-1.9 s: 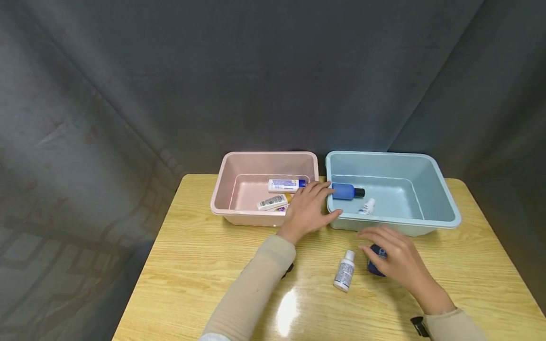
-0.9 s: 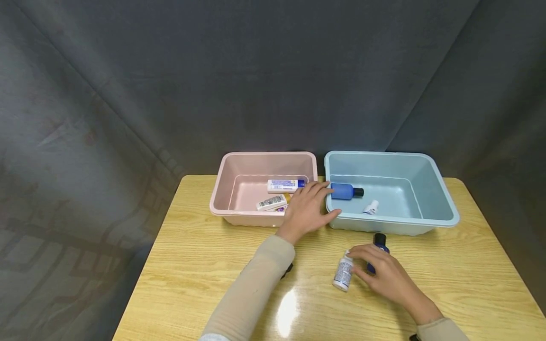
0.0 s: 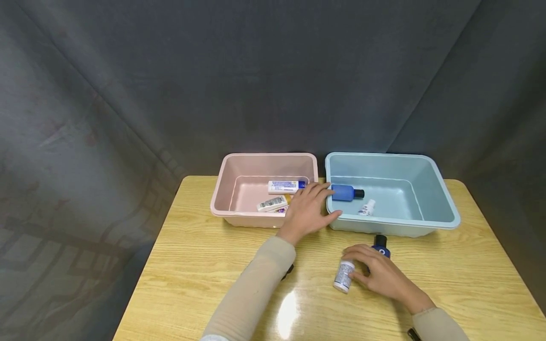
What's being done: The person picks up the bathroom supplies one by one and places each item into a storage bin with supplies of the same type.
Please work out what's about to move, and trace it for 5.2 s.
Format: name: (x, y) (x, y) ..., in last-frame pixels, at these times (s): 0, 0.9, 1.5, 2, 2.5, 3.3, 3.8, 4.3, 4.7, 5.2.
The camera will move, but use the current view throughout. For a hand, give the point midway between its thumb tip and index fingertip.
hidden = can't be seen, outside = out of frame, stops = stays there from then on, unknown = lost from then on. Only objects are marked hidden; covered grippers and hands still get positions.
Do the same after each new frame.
small white bottle: (345, 274) (342, 274) (344, 277) (344, 273) (346, 270) (356, 268) (367, 262) (377, 252) (385, 244) (392, 233)
right hand: (350, 270) (344, 274) (346, 280) (344, 278) (347, 273) (359, 271) (370, 265) (384, 258) (394, 249) (403, 239)

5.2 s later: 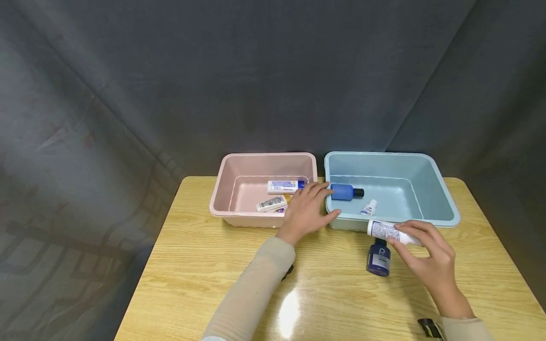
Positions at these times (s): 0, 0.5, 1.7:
small white bottle: (391, 232) (393, 221) (395, 200)
right hand: (402, 238) (404, 225) (404, 203)

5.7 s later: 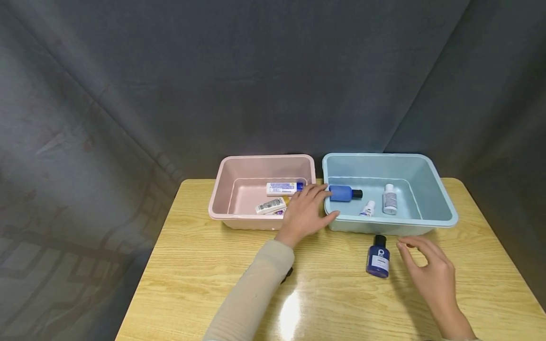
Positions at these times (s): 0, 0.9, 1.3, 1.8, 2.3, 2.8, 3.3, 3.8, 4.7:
navy bottle with black cap and white label: (378, 258) (378, 258) (378, 258) (378, 257) (379, 257) (379, 256) (379, 258) (380, 257) (391, 259)
right hand: (408, 247) (401, 257) (394, 256) (388, 255) (385, 253) (384, 256) (384, 257) (385, 256) (398, 259)

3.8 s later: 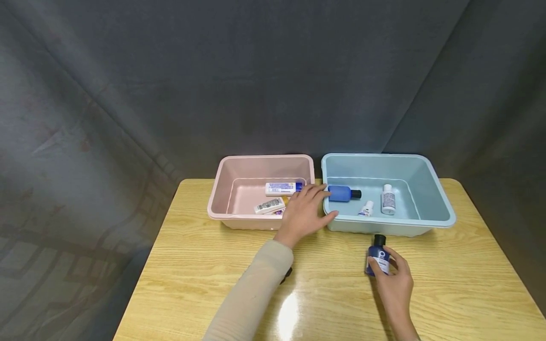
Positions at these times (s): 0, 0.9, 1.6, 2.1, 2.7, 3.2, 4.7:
navy bottle with black cap and white label: (378, 257) (389, 259) (406, 258) (418, 247) (424, 228) (422, 219) (420, 198)
right hand: (383, 256) (397, 259) (414, 257) (427, 243) (433, 224) (428, 216) (426, 193)

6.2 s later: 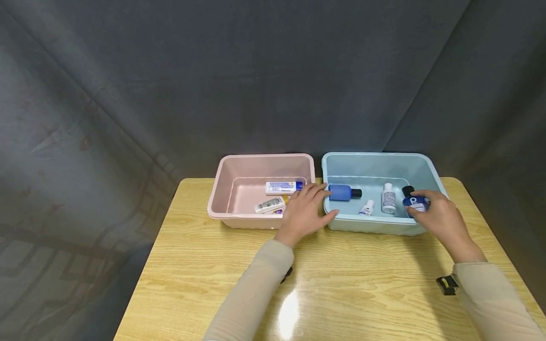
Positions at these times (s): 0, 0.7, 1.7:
navy bottle with black cap and white label: (415, 201) (414, 202) (397, 212)

